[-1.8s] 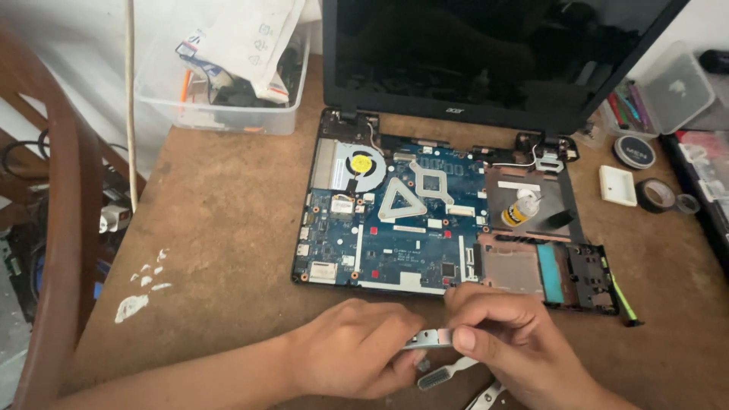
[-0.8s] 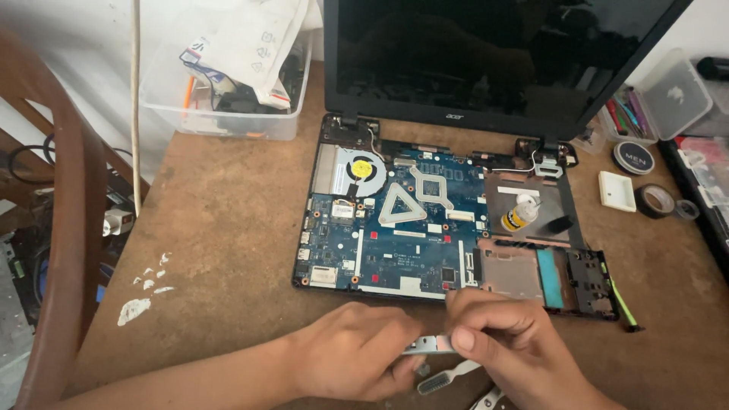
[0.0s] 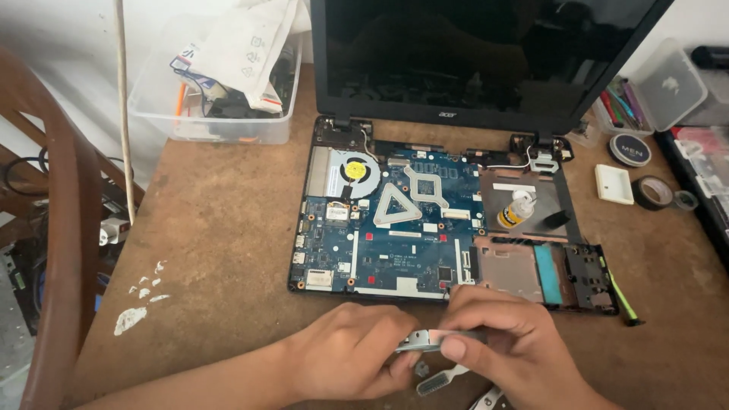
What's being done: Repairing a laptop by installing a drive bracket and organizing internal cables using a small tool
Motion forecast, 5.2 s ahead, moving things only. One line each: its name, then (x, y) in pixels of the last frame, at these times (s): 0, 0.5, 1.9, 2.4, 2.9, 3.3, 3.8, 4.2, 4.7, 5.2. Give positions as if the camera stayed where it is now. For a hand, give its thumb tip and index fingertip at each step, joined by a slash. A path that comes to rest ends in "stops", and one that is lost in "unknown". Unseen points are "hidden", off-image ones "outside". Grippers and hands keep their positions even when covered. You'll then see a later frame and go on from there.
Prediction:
silver metal drive bracket: (435, 341) (434, 342) (428, 327) (429, 320) (426, 320) (428, 322) (431, 326) (433, 326) (432, 328) (424, 327)
left hand: (412, 353)/(407, 338) (414, 354)/(408, 337) (410, 341)/(410, 316) (408, 335)/(405, 308) (408, 334)/(410, 305) (407, 335)/(414, 299) (412, 340)/(409, 312) (412, 340)/(410, 313) (407, 342)/(408, 314) (401, 341)/(405, 310)
right hand: (442, 340)/(433, 343) (447, 322)/(457, 355) (452, 334)/(453, 315) (451, 327)/(453, 315) (441, 321)/(457, 315) (444, 330)/(449, 309) (454, 331)/(456, 320) (466, 327)/(478, 336) (690, 176)/(668, 209) (669, 164)/(673, 174)

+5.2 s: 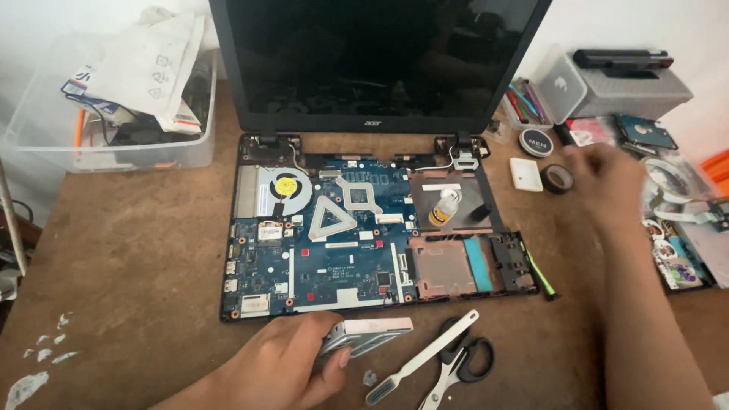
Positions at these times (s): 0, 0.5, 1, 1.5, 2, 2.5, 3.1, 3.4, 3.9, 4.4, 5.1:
silver metal drive bracket: (364, 335) (367, 334) (366, 330) (367, 329) (365, 330) (361, 319) (368, 335) (366, 349) (365, 358) stops
small bottle with yellow label: (444, 210) (444, 210) (444, 210) (444, 210) (444, 210) (444, 210) (451, 227) (417, 308) (417, 327) (416, 329) (416, 335)
left hand: (342, 353)/(344, 320) (344, 352)/(341, 323) (342, 349)/(339, 320) (342, 347)/(339, 318) (343, 349)/(339, 319) (338, 343)/(328, 306) (337, 353)/(342, 327) (333, 364)/(339, 336) (325, 368)/(335, 345) stops
right hand: (567, 151)/(571, 160) (543, 169)/(526, 152) (539, 161)/(537, 149) (544, 160)/(544, 145) (555, 160)/(543, 138) (492, 201)/(497, 156) (444, 241)/(439, 208) (415, 331)/(414, 291) (422, 343)/(406, 308) (422, 343)/(404, 313) (419, 350)/(401, 316)

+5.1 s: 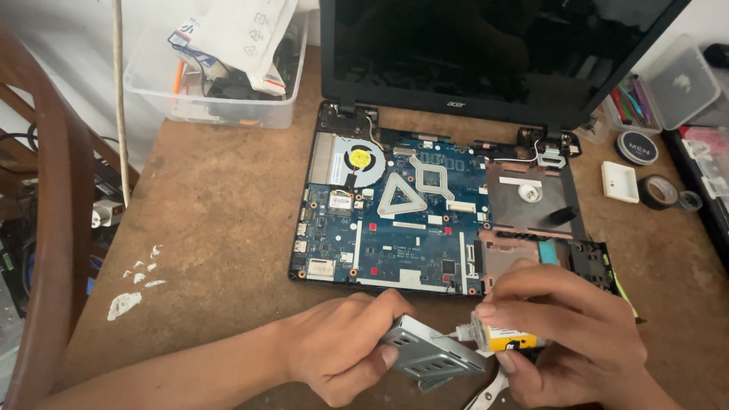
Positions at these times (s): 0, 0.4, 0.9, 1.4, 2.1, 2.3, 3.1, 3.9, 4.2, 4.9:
silver metal drive bracket: (433, 350) (434, 349) (437, 341) (432, 324) (433, 327) (435, 332) (436, 333) (448, 341) (450, 348) (442, 347)
small bottle with yellow label: (505, 335) (505, 338) (556, 218) (520, 204) stops
left hand: (391, 351)/(401, 330) (393, 351)/(404, 328) (396, 346)/(414, 317) (394, 335)/(407, 303) (397, 338)/(407, 303) (402, 341)/(416, 314) (399, 344)/(414, 317) (403, 350)/(416, 326) (405, 354)/(417, 335) (404, 351)/(421, 333)
right hand: (507, 352)/(486, 312) (507, 356)/(488, 315) (560, 235)/(555, 188) (518, 219)/(546, 182) (592, 318)/(582, 221) (577, 313)/(580, 220) (481, 385)/(450, 319) (455, 354)/(454, 339) (457, 365)/(462, 333) (447, 361)/(445, 348)

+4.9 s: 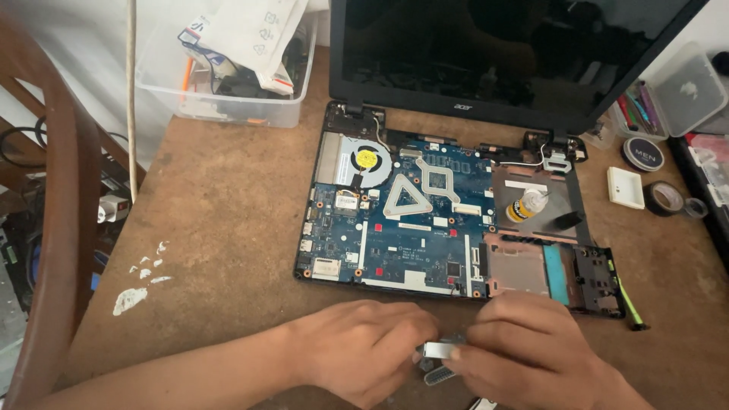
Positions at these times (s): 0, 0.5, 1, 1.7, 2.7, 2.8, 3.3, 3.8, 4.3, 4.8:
silver metal drive bracket: (449, 351) (456, 346) (459, 341) (455, 340) (448, 339) (454, 339) (451, 338) (458, 338) (447, 338) (446, 339)
right hand: (454, 365)/(453, 353) (442, 352)/(467, 352) (441, 349)/(474, 350) (457, 358)/(456, 349) (463, 355)/(454, 343) (450, 345)/(455, 346) (458, 355)/(448, 345) (452, 356)/(450, 344) (449, 353)/(451, 335) (445, 352)/(449, 334)

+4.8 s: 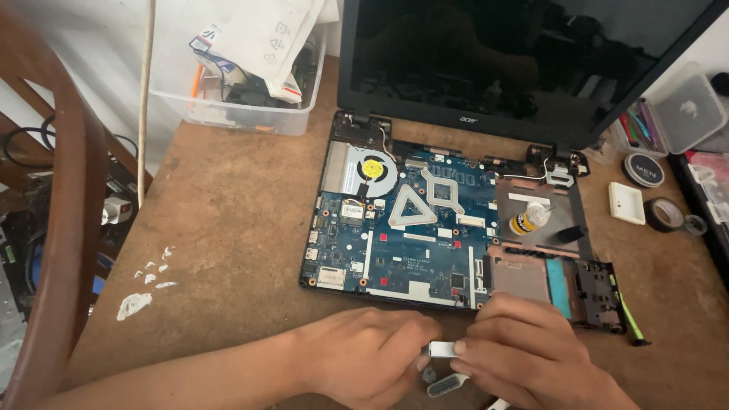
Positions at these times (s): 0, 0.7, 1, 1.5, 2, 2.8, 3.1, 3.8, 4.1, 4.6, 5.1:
silver metal drive bracket: (451, 350) (461, 359) (476, 364) (473, 376) (470, 373) (427, 305) (430, 306) (428, 297) (418, 291) (426, 302) (435, 324)
small bottle with yellow label: (530, 220) (530, 220) (530, 220) (530, 220) (530, 220) (530, 220) (530, 220) (530, 220) (530, 220) (493, 301) (476, 337)
left hand: (418, 364)/(426, 344) (416, 366)/(426, 349) (416, 368)/(428, 351) (415, 371)/(432, 358) (411, 369)/(439, 352) (412, 288)/(417, 275) (414, 290)/(421, 273) (411, 282)/(416, 270) (402, 269)/(408, 268) (413, 282)/(422, 271) (425, 300)/(433, 287)
right hand: (451, 364)/(455, 346) (467, 356)/(453, 344) (457, 373)/(454, 351) (473, 336)/(460, 362) (714, 206)/(709, 227) (534, 354)/(555, 332) (415, 400)/(424, 333) (473, 337)/(477, 337) (527, 243)/(557, 201) (494, 317)/(475, 282) (486, 353)/(464, 327)

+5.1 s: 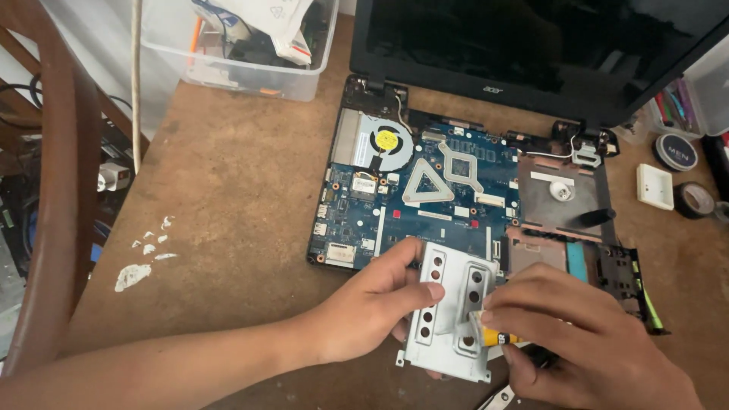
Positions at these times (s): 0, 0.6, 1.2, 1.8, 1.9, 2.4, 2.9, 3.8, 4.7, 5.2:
small bottle with yellow label: (499, 330) (520, 310) (514, 316) (565, 261) (573, 230) (555, 203) stops
right hand: (507, 346)/(484, 318) (520, 321)/(502, 289) (519, 330)/(493, 298) (561, 280)/(556, 228) (560, 250)/(568, 200) (551, 216)/(585, 186) (444, 331)/(449, 320) (445, 334)/(443, 318) (451, 340)/(447, 325) (449, 338)/(447, 337)

